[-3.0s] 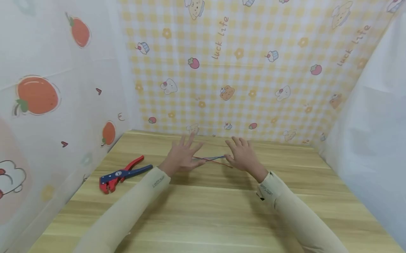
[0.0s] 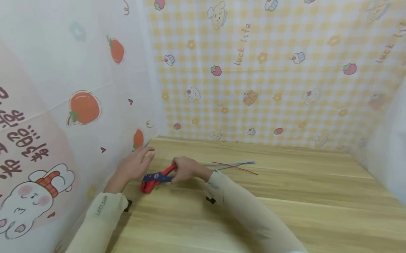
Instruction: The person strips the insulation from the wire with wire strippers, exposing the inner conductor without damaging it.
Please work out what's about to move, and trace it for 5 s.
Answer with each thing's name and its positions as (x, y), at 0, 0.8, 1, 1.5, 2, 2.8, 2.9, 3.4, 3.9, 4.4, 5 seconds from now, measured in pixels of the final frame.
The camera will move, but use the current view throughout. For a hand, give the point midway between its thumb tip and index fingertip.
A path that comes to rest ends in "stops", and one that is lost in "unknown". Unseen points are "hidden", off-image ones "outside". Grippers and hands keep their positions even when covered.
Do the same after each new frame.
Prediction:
red and blue wire stripper: (159, 177) (204, 161) (218, 159) (246, 161) (264, 153) (266, 156) (266, 156) (269, 157) (276, 159) (275, 162) (272, 165)
blue wire: (227, 164) (227, 164) (227, 164) (227, 164) (227, 164) (227, 164) (227, 164) (227, 164) (227, 164) (227, 156) (223, 157)
left hand: (151, 150) (174, 148) (184, 149) (208, 157) (209, 159) (211, 163) (213, 164) (220, 171) (218, 168) (214, 169) (214, 164)
right hand: (169, 177) (211, 164) (225, 163) (252, 167) (260, 159) (257, 159) (257, 159) (263, 159) (267, 164) (267, 161) (269, 170)

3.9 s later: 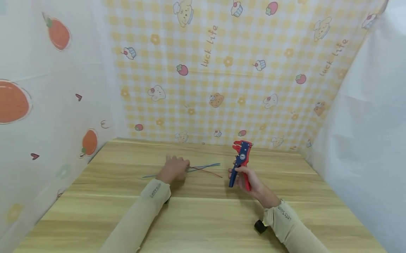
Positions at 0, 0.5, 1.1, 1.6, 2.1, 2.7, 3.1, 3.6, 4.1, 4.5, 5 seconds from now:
red and blue wire stripper: (241, 162) (240, 164) (238, 167) (246, 165) (245, 166) (247, 167) (248, 168) (246, 172) stops
blue wire: (193, 167) (192, 167) (189, 167) (196, 152) (190, 155) (195, 154) (199, 155) (201, 155) (201, 156) (203, 157) (204, 158)
left hand: (184, 172) (180, 173) (180, 168) (185, 157) (183, 158) (187, 157) (189, 158) stops
right hand: (232, 166) (232, 163) (234, 172) (237, 169) (237, 170) (238, 171) (240, 174) (240, 180) (238, 182) stops

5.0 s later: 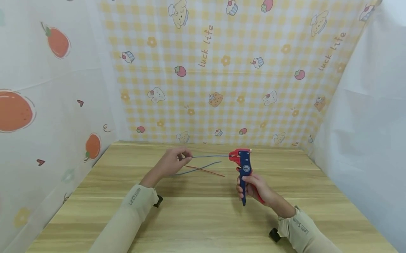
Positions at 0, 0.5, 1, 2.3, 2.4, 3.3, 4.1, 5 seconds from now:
red and blue wire stripper: (246, 172) (246, 173) (244, 175) (242, 177) (242, 176) (246, 176) (240, 176) (260, 167)
blue wire: (201, 157) (202, 157) (200, 158) (198, 160) (198, 160) (200, 161) (194, 161) (173, 162)
left hand: (189, 159) (189, 160) (198, 159) (216, 161) (216, 161) (218, 162) (208, 160) (191, 159)
right hand: (238, 181) (240, 182) (237, 185) (234, 189) (234, 188) (239, 189) (236, 187) (252, 180)

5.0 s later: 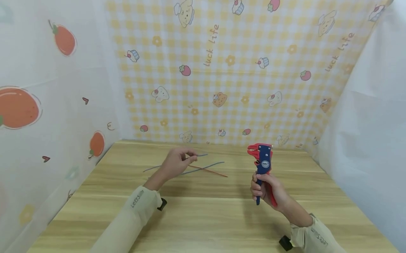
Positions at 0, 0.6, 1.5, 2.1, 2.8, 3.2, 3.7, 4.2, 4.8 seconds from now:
red and blue wire stripper: (265, 169) (263, 171) (259, 175) stops
blue wire: (176, 161) (179, 167) (182, 179) (183, 184) (183, 187) stops
left hand: (195, 159) (199, 167) (201, 179) (202, 185) (204, 189) (203, 188) (200, 176) (199, 170) (200, 169)
right hand: (256, 181) (252, 182) (249, 186) stops

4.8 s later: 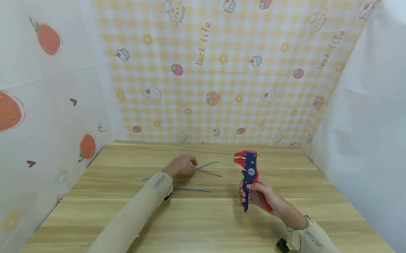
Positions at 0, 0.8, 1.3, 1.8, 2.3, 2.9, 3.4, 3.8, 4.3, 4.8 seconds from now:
red and blue wire stripper: (251, 176) (254, 177) (253, 178) (253, 179) (251, 180) (250, 181) (250, 182) (250, 184) stops
red wire: (200, 170) (199, 175) (201, 173) (202, 169) (208, 164) (212, 166) (212, 165) (212, 165) (212, 165) (209, 166)
left hand: (193, 169) (191, 176) (192, 173) (193, 170) (198, 167) (200, 167) (199, 167) (199, 167) (201, 167) (214, 169)
right hand: (243, 187) (245, 189) (245, 190) (243, 191) (243, 192) (241, 194) (241, 195) (241, 197) (242, 198) (241, 201)

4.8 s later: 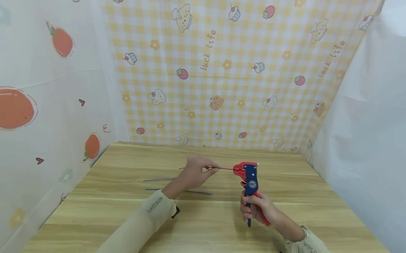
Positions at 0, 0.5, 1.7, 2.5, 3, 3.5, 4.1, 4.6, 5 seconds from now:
red wire: (213, 167) (211, 170) (197, 173) (190, 186) (187, 190) (185, 193) stops
left hand: (217, 171) (218, 173) (206, 177) (199, 191) (196, 196) (194, 199) (194, 194) (194, 179) (190, 178)

